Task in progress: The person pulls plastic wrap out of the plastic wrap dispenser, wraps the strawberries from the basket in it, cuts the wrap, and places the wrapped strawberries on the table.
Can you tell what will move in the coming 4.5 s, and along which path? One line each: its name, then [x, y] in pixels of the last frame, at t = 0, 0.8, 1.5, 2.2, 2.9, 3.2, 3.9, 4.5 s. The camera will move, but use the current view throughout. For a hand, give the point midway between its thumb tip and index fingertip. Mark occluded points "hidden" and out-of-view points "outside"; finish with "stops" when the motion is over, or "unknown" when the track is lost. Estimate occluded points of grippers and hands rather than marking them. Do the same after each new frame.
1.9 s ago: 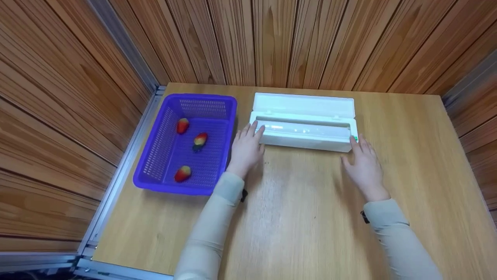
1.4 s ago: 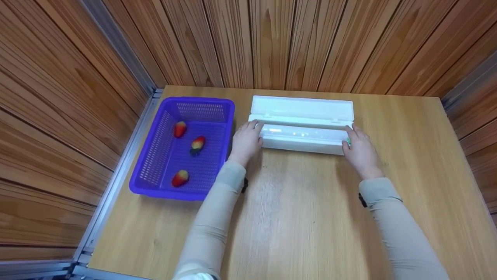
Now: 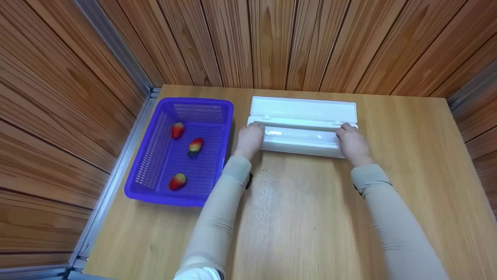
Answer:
clear plastic wrap: [301, 135] [301, 135] [300, 134] [301, 133] [302, 133] [304, 132] [305, 128] [306, 125]
left hand: [265, 132] [264, 129] [264, 128] [262, 126] [264, 124] [265, 127] [258, 119] [257, 110]
right hand: [341, 136] [342, 136] [339, 137] [344, 132] [348, 130] [351, 127] [356, 118] [362, 112]

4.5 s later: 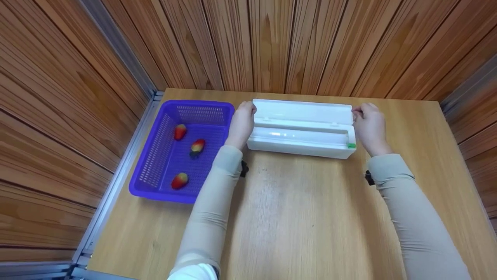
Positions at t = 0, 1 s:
right hand: [357, 112] [368, 101]

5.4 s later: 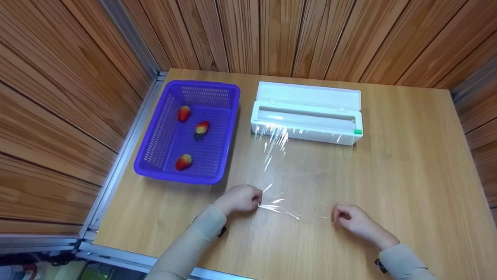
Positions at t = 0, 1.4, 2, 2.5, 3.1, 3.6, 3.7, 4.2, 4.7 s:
left hand: [260, 204] [263, 208] [266, 205] [272, 209] [264, 211] [255, 206] [255, 199] [210, 137] [193, 149]
right hand: [340, 220] [331, 222] [334, 229] [332, 217] [326, 224] unknown

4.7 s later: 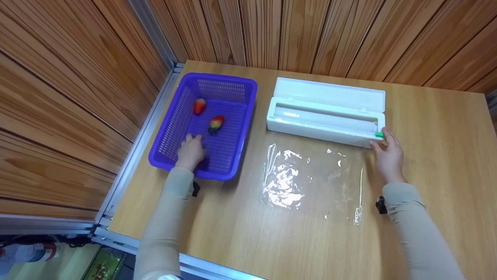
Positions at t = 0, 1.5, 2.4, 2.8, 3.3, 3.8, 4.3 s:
red and yellow strawberry: hidden [268, 148] [307, 185] [306, 186] [306, 189] hidden hidden
left hand: [207, 143] [274, 146] [312, 183] [309, 186] stops
right hand: [381, 133] [382, 134] [382, 134] [382, 134] [382, 135] [375, 149] [329, 205]

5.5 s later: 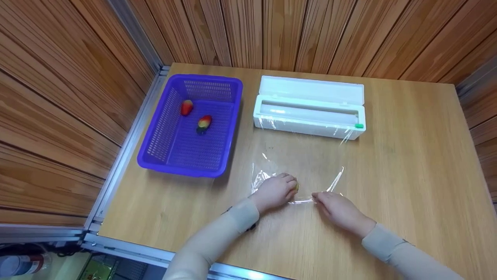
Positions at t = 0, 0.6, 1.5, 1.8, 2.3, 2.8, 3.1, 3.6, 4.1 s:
red and yellow strawberry: [294, 187] [293, 187] [292, 188] [292, 187] [292, 184] [292, 181] [291, 179] stops
left hand: [300, 191] [298, 189] [296, 187] [298, 187] [296, 185] [295, 181] [294, 178] stops
right hand: [319, 201] [324, 185] [336, 178] [338, 177] [316, 191] [319, 185] [324, 183] [331, 184] unknown

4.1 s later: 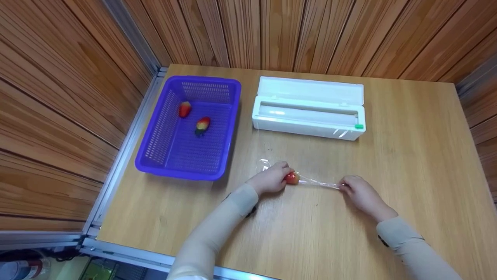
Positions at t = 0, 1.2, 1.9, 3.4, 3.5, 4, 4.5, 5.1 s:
clear plastic wrap: [302, 161] [302, 159] [302, 158] [301, 155] [301, 156] [301, 151] [300, 150] [303, 146]
red and yellow strawberry: [291, 178] [290, 176] [287, 174] [288, 170] [287, 169] [291, 163] [293, 160] [294, 154]
left hand: [294, 177] [292, 173] [279, 172] [262, 163] [261, 161] [289, 160] [293, 160] [297, 149]

